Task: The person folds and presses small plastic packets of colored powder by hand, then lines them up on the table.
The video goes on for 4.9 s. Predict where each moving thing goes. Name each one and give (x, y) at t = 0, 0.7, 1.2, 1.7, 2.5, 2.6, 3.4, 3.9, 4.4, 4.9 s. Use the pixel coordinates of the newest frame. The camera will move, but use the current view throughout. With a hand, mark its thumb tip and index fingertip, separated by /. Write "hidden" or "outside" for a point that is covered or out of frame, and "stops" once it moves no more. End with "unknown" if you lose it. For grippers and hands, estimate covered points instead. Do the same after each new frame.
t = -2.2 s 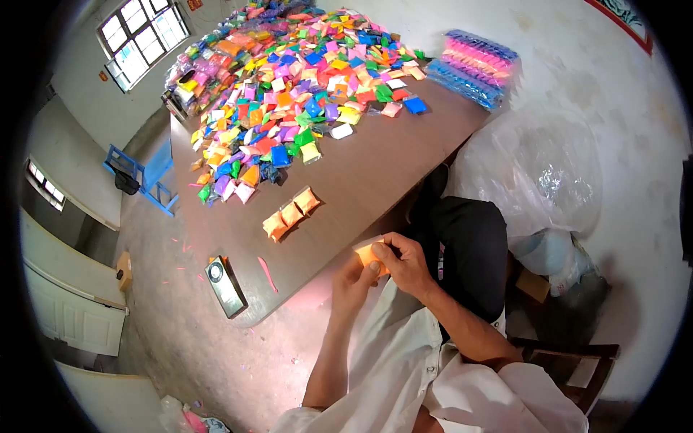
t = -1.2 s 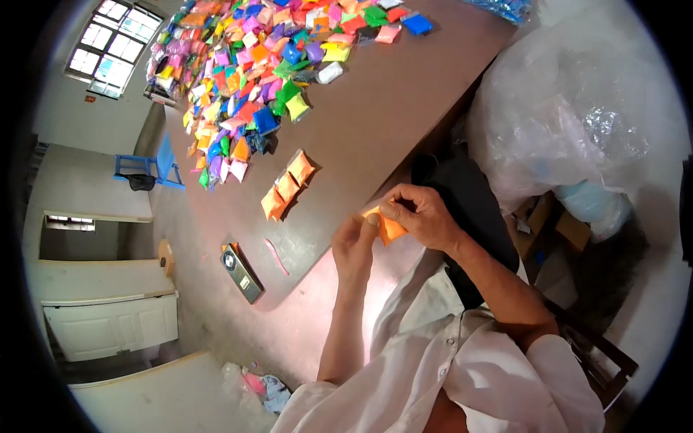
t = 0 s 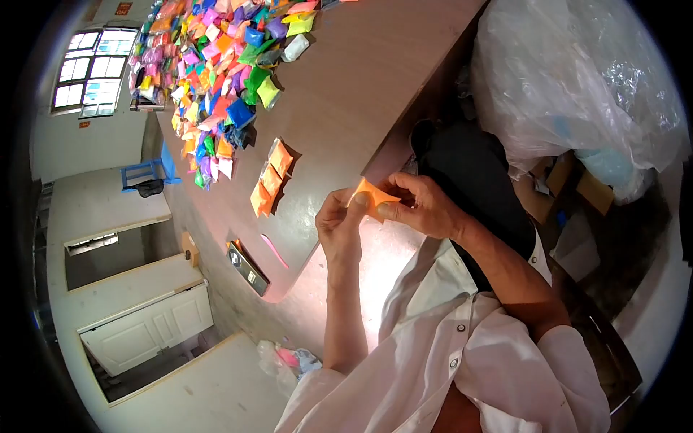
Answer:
orange powder packet: (372, 199) (383, 194) (384, 199) (387, 195) (384, 198) (384, 193) (372, 128) (371, 136) stops
pink plastic knife tool: (275, 251) (275, 251) (275, 251) (275, 251) (275, 251) (275, 251) (270, 245) (309, 223) (320, 222) (363, 146)
left hand: (360, 196)/(361, 192) (368, 195)/(369, 194) (385, 195)/(381, 191) (368, 187)/(374, 191) (370, 203)/(373, 203) (370, 200)/(371, 199) (277, 245)/(269, 244) (319, 241)/(308, 231) (315, 234)/(314, 231) (360, 153)/(358, 149)
right hand: (380, 211)/(377, 198) (390, 197)/(384, 188) (395, 205)/(386, 195) (396, 199)/(390, 189) (396, 189)/(386, 187) (393, 189)/(384, 185) (384, 141)/(376, 125) (384, 152)/(376, 138) stops

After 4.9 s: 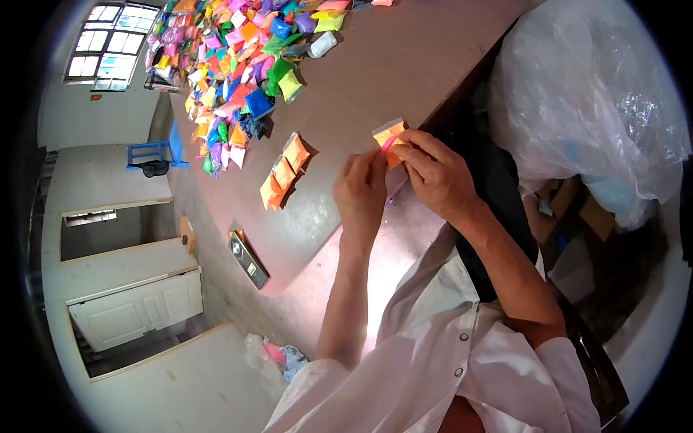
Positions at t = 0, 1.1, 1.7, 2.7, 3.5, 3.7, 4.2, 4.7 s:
orange powder packet: (392, 143) (396, 143) (394, 145) (406, 132) (405, 134) (406, 134) (401, 134) (400, 135)
pink plastic knife tool: (382, 150) (389, 122) (389, 146) (402, 141) (391, 116) (391, 122) (387, 142) (380, 144)
left hand: (379, 157)/(378, 152) (379, 124)/(377, 125) (378, 146)/(376, 148) (396, 147)/(392, 145) (384, 116)/(380, 116) (379, 130)/(377, 130) (380, 149)/(378, 152) (368, 149)/(366, 148)
right hand: (406, 157)/(400, 145) (413, 161)/(407, 151) (411, 160)/(403, 150) (408, 148)/(416, 125) (407, 150)/(416, 129) (411, 148)/(418, 130) (413, 147)/(413, 127) (409, 151)/(412, 128)

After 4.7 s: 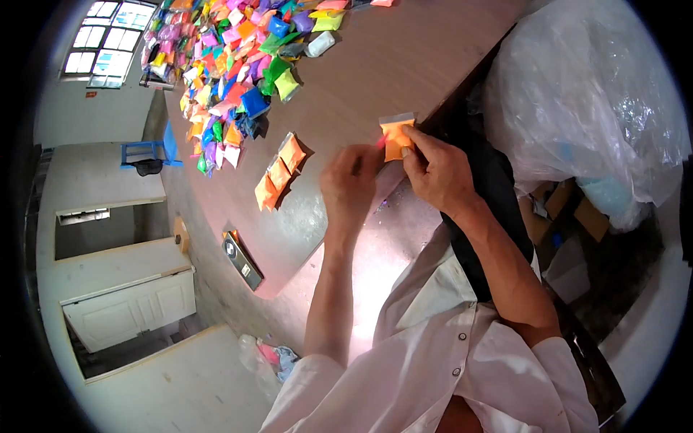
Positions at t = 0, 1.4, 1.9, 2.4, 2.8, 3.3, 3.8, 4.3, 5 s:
orange powder packet: (397, 136) (379, 130) (376, 134) (375, 133) (380, 134) (373, 132) (373, 128) (369, 127) (383, 116)
pink plastic knife tool: (378, 145) (223, 172) (225, 169) stops
left hand: (366, 150)/(363, 149) (221, 174)/(229, 177) stops
right hand: (407, 153)/(409, 130) (379, 158)/(377, 118) (382, 173)/(373, 128) (383, 163)/(374, 124) (388, 175)/(379, 128) (381, 164)/(372, 122) (382, 162)/(374, 122) (380, 167)/(369, 131) (397, 131)/(385, 116)

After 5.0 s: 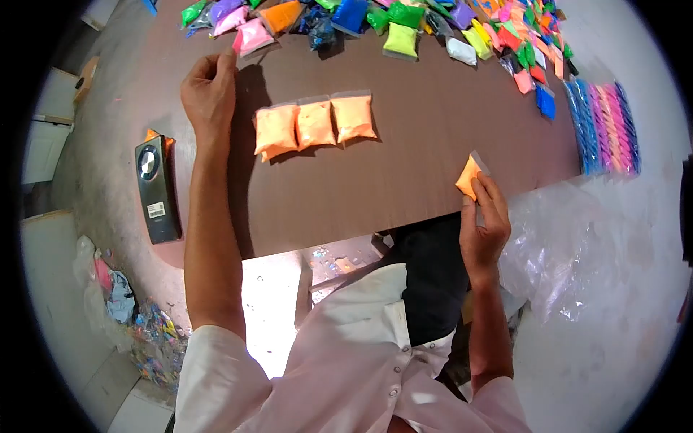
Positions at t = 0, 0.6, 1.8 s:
orange powder packet: (471, 178) (313, 117) (310, 120)
right hand: (470, 199)/(475, 182) (334, 145)/(319, 123) (325, 147)/(314, 123)

